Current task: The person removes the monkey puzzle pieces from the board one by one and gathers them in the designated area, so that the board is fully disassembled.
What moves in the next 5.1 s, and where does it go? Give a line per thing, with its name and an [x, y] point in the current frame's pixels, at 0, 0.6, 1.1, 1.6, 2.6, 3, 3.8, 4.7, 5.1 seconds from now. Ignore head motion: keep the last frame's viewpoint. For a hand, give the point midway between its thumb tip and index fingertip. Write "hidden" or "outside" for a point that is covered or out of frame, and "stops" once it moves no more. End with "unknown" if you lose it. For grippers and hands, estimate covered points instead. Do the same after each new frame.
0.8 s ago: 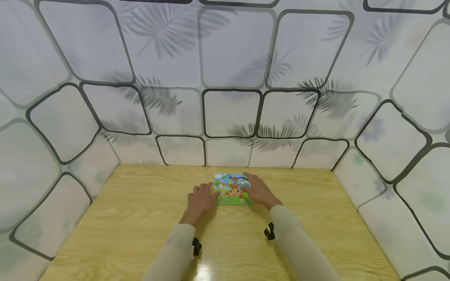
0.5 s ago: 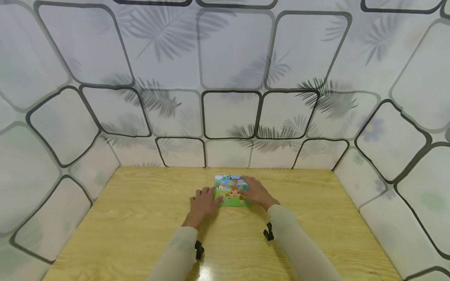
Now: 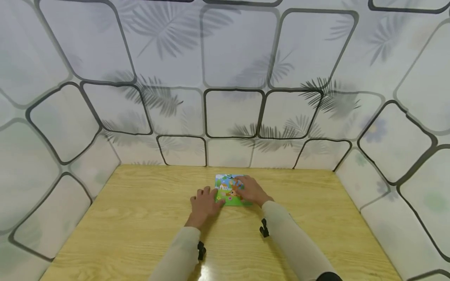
right hand: [234, 183] [229, 181] [223, 181] [219, 181] [219, 181] [220, 181] [220, 180] [224, 173] [229, 180]

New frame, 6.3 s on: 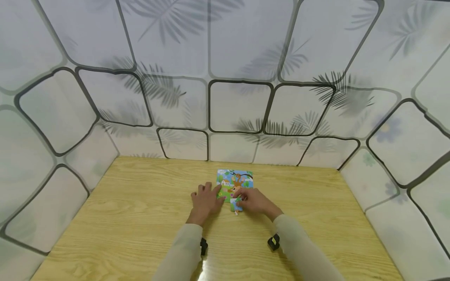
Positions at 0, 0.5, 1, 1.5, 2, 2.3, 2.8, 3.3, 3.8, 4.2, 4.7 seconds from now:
right hand: [235, 201] [235, 207] [235, 204] [236, 185] [232, 179] [231, 178] [229, 177] [230, 176] [232, 173] [233, 171] [238, 173]

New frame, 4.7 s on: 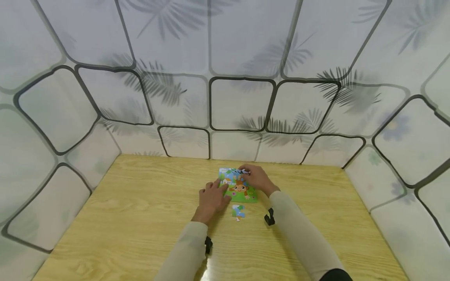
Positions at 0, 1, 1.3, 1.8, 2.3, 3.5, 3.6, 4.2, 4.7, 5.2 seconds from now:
puzzle piece with monkey tail: [244, 173] [250, 191] [251, 203] [251, 212] stops
left hand: [229, 189] [229, 190] [229, 189] [229, 189] [229, 190] [229, 189] [229, 189] [238, 192] stops
right hand: [239, 172] [247, 193] [249, 200] [251, 208] [252, 207] [243, 178] [242, 178] [242, 179] [242, 178] [247, 171]

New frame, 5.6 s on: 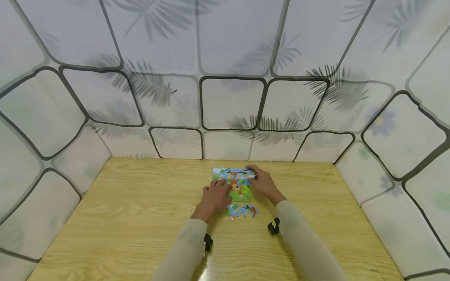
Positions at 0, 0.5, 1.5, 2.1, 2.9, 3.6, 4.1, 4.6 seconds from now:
puzzle piece with dark branch: [250, 173] [258, 180] [266, 206] [265, 211] stops
left hand: [231, 191] [226, 185] [220, 186] stops
right hand: [247, 172] [254, 179] [262, 205] [260, 205] [230, 189] [222, 183] stops

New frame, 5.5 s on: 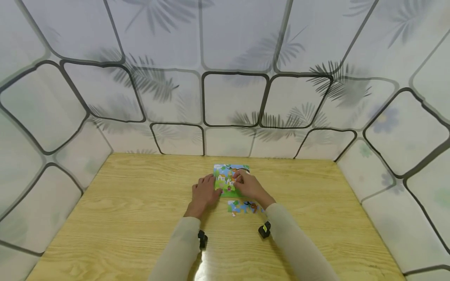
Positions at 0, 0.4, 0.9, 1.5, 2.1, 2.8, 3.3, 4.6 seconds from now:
puzzle piece with white house: [231, 183] [234, 195] [234, 211] [234, 222] stops
right hand: [233, 181] [236, 191] [238, 207] [237, 218] [235, 225] [242, 194] [235, 184] [232, 176]

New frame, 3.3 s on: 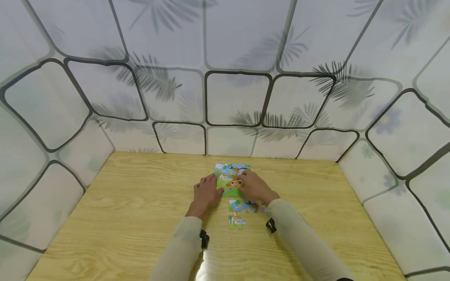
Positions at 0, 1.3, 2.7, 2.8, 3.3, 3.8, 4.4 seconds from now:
puzzle piece with monkey face: [235, 183] [234, 181] [247, 190] [248, 192] [254, 212] [255, 224] [254, 227]
right hand: [237, 183] [234, 176] [246, 181] [247, 183] [251, 200] [253, 213] [252, 220]

